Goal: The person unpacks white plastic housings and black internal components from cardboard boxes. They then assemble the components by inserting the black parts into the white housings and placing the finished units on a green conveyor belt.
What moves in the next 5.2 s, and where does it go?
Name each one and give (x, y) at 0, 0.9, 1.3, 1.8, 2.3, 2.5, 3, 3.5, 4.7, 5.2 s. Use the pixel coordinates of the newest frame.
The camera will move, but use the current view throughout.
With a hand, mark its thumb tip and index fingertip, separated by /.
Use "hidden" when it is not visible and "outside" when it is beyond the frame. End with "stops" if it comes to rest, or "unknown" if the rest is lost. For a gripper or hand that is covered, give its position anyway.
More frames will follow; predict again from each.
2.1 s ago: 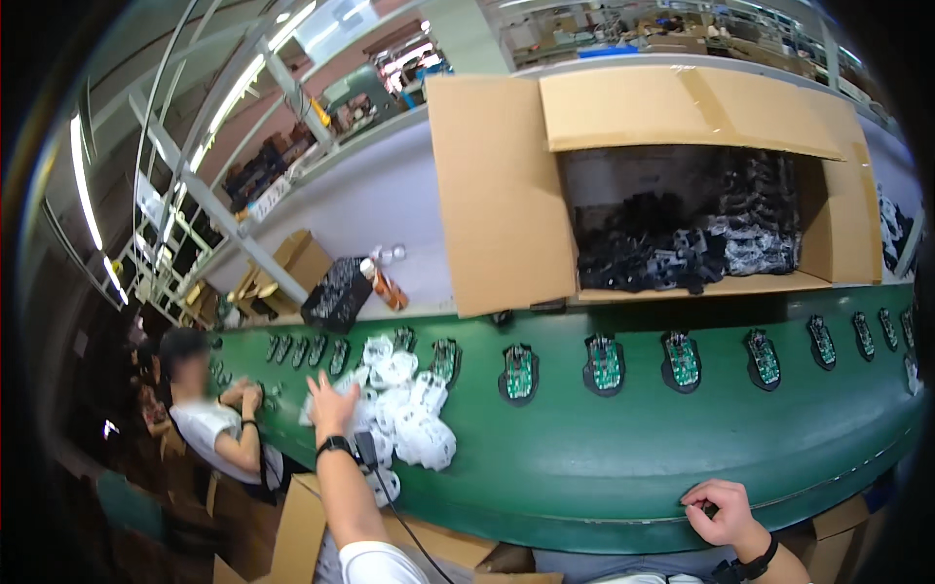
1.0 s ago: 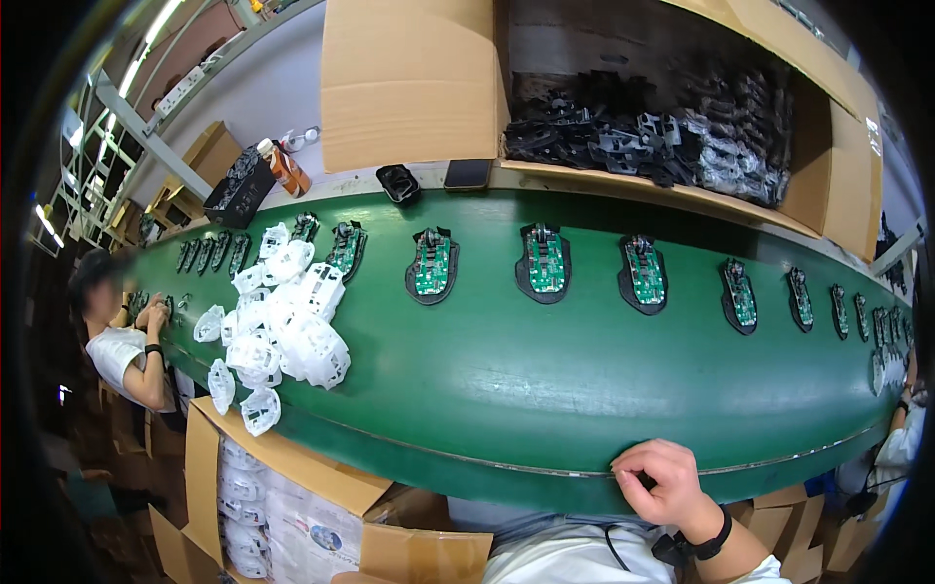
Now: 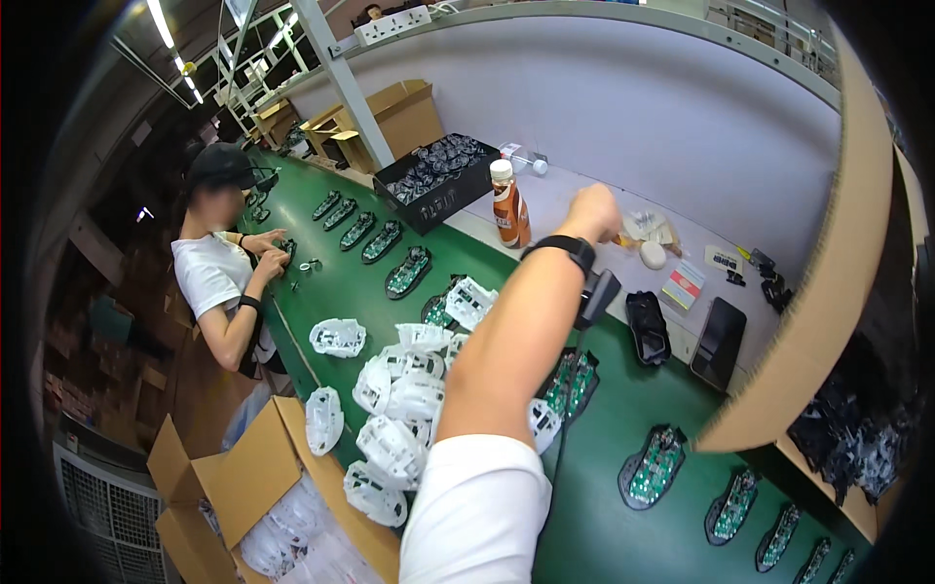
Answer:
handful of black plastic parts: hidden hidden hidden hidden (838, 420) (834, 421) (882, 441) outside outside hidden
handful of black plastic parts: hidden hidden hidden hidden hidden hidden hidden hidden (867, 418) (624, 576)
left hand: (597, 228)/(596, 221) (613, 216)/(615, 211) (595, 195)/(590, 194) (560, 501)/(565, 457) (487, 416)/(482, 383) (463, 393)/(457, 361) (621, 498)/(627, 465) outside/(657, 548) (855, 373)/(848, 353) (611, 528)/(613, 499)
right hand: outside outside outside outside (813, 425)/(841, 377) (819, 430)/(840, 386) (858, 424)/(876, 399) (632, 579)/(649, 537) (843, 418)/(866, 382) (600, 572)/(635, 535)

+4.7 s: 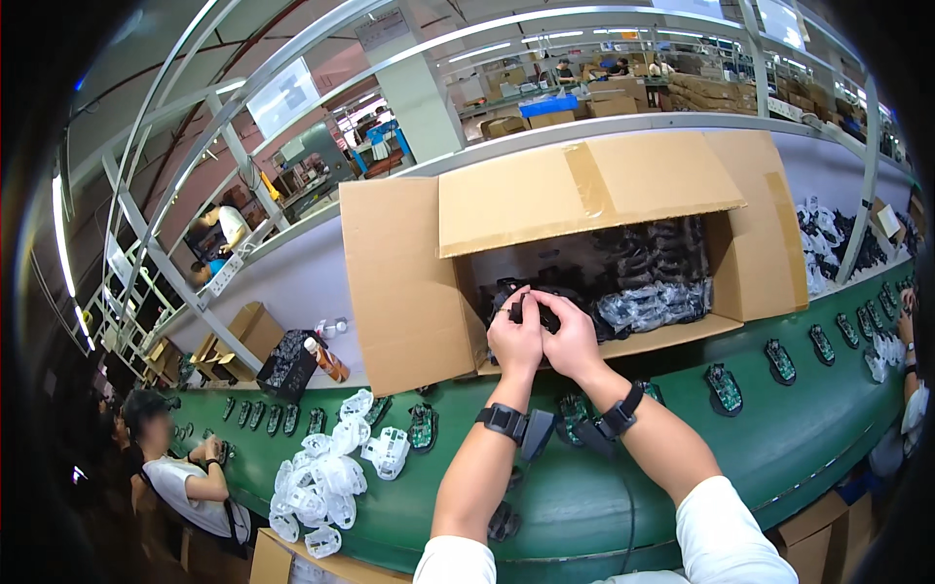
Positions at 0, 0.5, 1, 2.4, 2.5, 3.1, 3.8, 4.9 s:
handful of black plastic parts: (529, 310) (459, 484) (488, 499) hidden hidden hidden (475, 505) (475, 505)
left hand: (528, 297)/(525, 291) (458, 478)/(449, 463) (537, 530)/(519, 486) (554, 542)/(560, 520) (558, 541)/(566, 522) (541, 520)/(519, 490) (587, 506)/(570, 480) (464, 384)/(451, 384)
right hand: (535, 323)/(534, 293) (470, 505)/(459, 468) (542, 463)/(535, 435) (503, 481)/(506, 474) (495, 481)/(498, 474) (569, 519)/(579, 495) (610, 507)/(610, 462) (590, 517)/(595, 498)

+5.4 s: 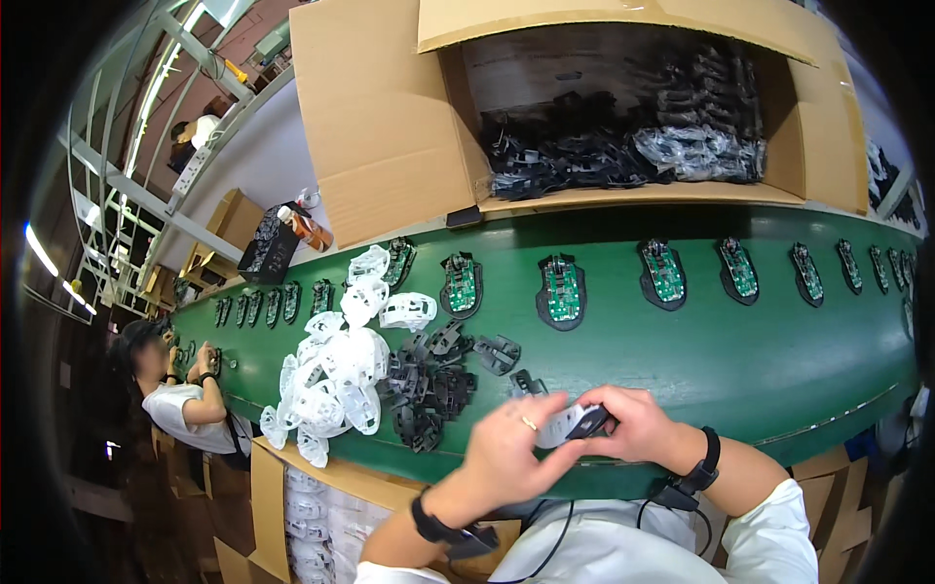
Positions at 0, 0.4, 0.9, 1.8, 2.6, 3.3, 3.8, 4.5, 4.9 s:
white mouse housing: (564, 425) (537, 467) (633, 383) (698, 391) stops
black plastic insert: (590, 422) (570, 460) (644, 333) (745, 343) stops
white mouse housing: (408, 311) (408, 311) (408, 311) (421, 308) (537, 415) (526, 428) (518, 431) (594, 407) (643, 388)
black plastic insert: (527, 385) (527, 385) (527, 385) (532, 392) (597, 394) (551, 419) (541, 432) (611, 386) (654, 353)
white mouse housing: hidden hidden hidden hidden hidden (367, 352) (367, 352) (378, 336) (380, 341)
black plastic insert: (497, 353) (497, 353) (497, 353) (497, 353) (497, 353) (497, 353) (497, 353) (497, 353) (538, 389)
left hand: (562, 424)/(558, 387) (555, 448)/(554, 438) (467, 367)/(476, 362) (409, 317)/(414, 283) (542, 436)/(532, 402) (558, 427)/(539, 422) (535, 420)/(534, 413) (406, 347)/(370, 322) (395, 348)/(365, 341)
right hand: (573, 449)/(582, 405) (576, 465)/(568, 446) (662, 317)/(637, 324) (548, 415)/(536, 395) (589, 432)/(592, 383) (553, 446)/(550, 393) (560, 435)/(554, 409) (603, 356)/(599, 317) (557, 385)/(566, 373)

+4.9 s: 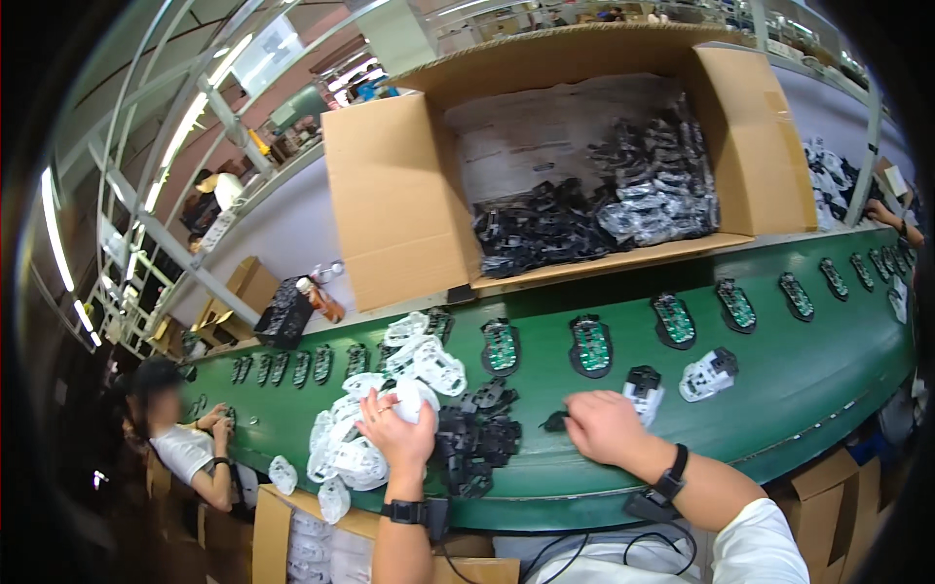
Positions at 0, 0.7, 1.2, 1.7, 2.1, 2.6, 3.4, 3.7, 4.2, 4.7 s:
white mouse housing: (409, 400) (547, 452) (493, 433) (514, 456) (513, 453) (493, 472) (577, 393) stops
black plastic insert: (557, 422) (565, 437) (555, 417) (535, 436) (541, 441) (503, 469) (586, 368) stops
white mouse housing: hidden (413, 425) (413, 425) (413, 425) (413, 425) (413, 425) (412, 405) (532, 501) (485, 464) (508, 469)
black plastic insert: hidden hidden hidden hidden hidden hidden (509, 434) (514, 422) (520, 415) (545, 399)
left hand: (422, 407)/(394, 400) (556, 472)/(545, 436) (518, 453)/(493, 414) (539, 487)/(521, 438) (534, 481)/(519, 443) (510, 464)/(501, 466) (440, 416)/(401, 386) (527, 521)/(537, 481) (488, 487)/(476, 449) (513, 490)/(505, 471)
right hand: (570, 428)/(577, 417) (571, 464)/(568, 428) (561, 447)/(563, 402) (548, 467)/(542, 418) (540, 475)/(541, 428) (536, 478)/(529, 467) (526, 467)/(512, 444) (524, 447)/(525, 435) (527, 438)/(529, 421) (560, 394)/(558, 405)

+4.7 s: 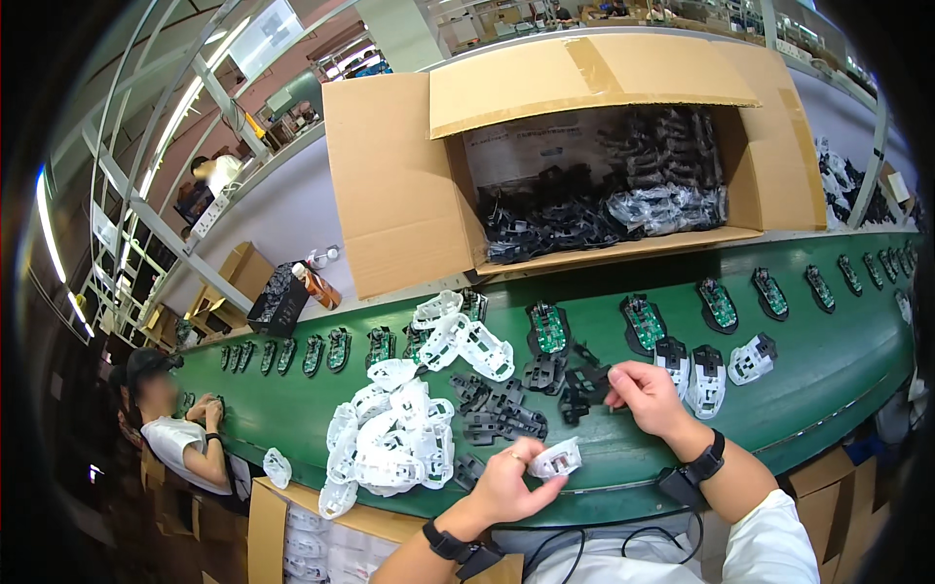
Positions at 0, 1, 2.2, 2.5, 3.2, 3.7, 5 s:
white mouse housing: (555, 458) (523, 443) (582, 420) (597, 413) (691, 389) stops
black plastic insert: (589, 384) (559, 423) (528, 474) (599, 381) (718, 366) stops
white mouse housing: hidden hidden hidden hidden (345, 417) (464, 448) (495, 478)
black plastic insert: hidden hidden (566, 437) (566, 437) (561, 429) (548, 449) (517, 466)
left hand: (560, 480)/(553, 461) (543, 456)/(523, 424) (515, 466)/(516, 454) (503, 450)/(489, 415) (384, 427)/(349, 392) (458, 439)/(478, 411) (521, 494)/(511, 465)
right hand: (606, 379)/(601, 390) (565, 435)/(560, 414) (541, 489)/(535, 469) (620, 383)/(609, 371) (572, 431)/(564, 411) (565, 461)/(550, 431) (513, 496)/(506, 449)

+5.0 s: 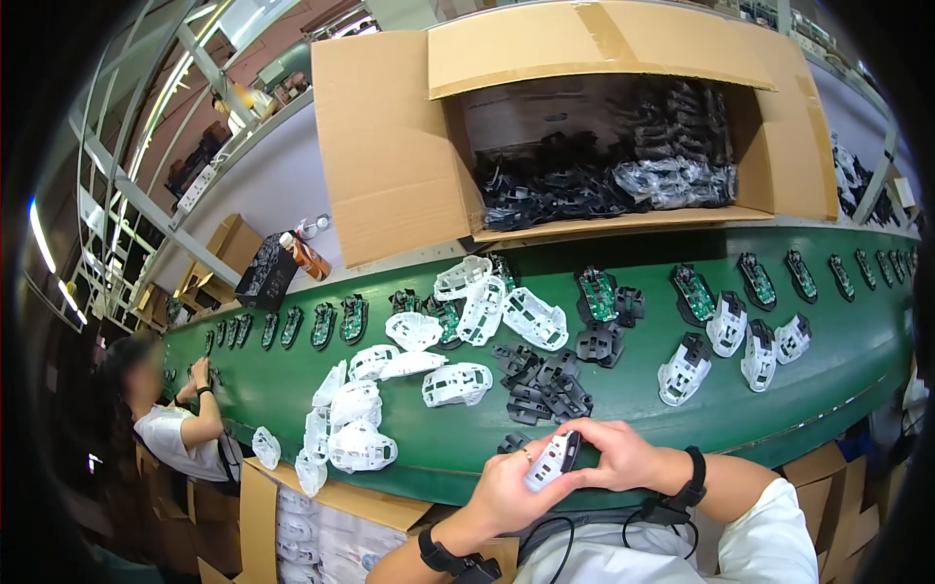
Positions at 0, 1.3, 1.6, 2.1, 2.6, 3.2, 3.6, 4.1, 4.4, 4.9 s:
white mouse housing: (549, 463) (727, 378) stops
black plastic insert: (573, 448) hidden hidden hidden (728, 351) stops
white mouse housing: (481, 310) (481, 310) (479, 312) (502, 323) (448, 421) (476, 419) (486, 437) (482, 459) (476, 463) (547, 396)
black plastic insert: (630, 305) (625, 307) (621, 325) (660, 359) (657, 379) (533, 407) (521, 424) (526, 452) (511, 461) (584, 364)
left hand: (571, 478)/(558, 446) (421, 401)/(413, 372) (504, 358)/(496, 331) (495, 314)/(494, 300) (467, 421)/(451, 394) (483, 439)/(467, 380) (496, 461)/(490, 404) (496, 481)/(490, 438) (493, 467)/(487, 449) (471, 416)/(459, 383)
right hand: (561, 481)/(552, 430) (641, 338)/(635, 301) (631, 348)/(626, 328) (672, 358)/(670, 338) (666, 418)/(677, 380) (537, 430)/(531, 382) (522, 454)/(523, 400) (505, 474)/(508, 422) (510, 471)/(504, 438) (593, 380)/(593, 363)

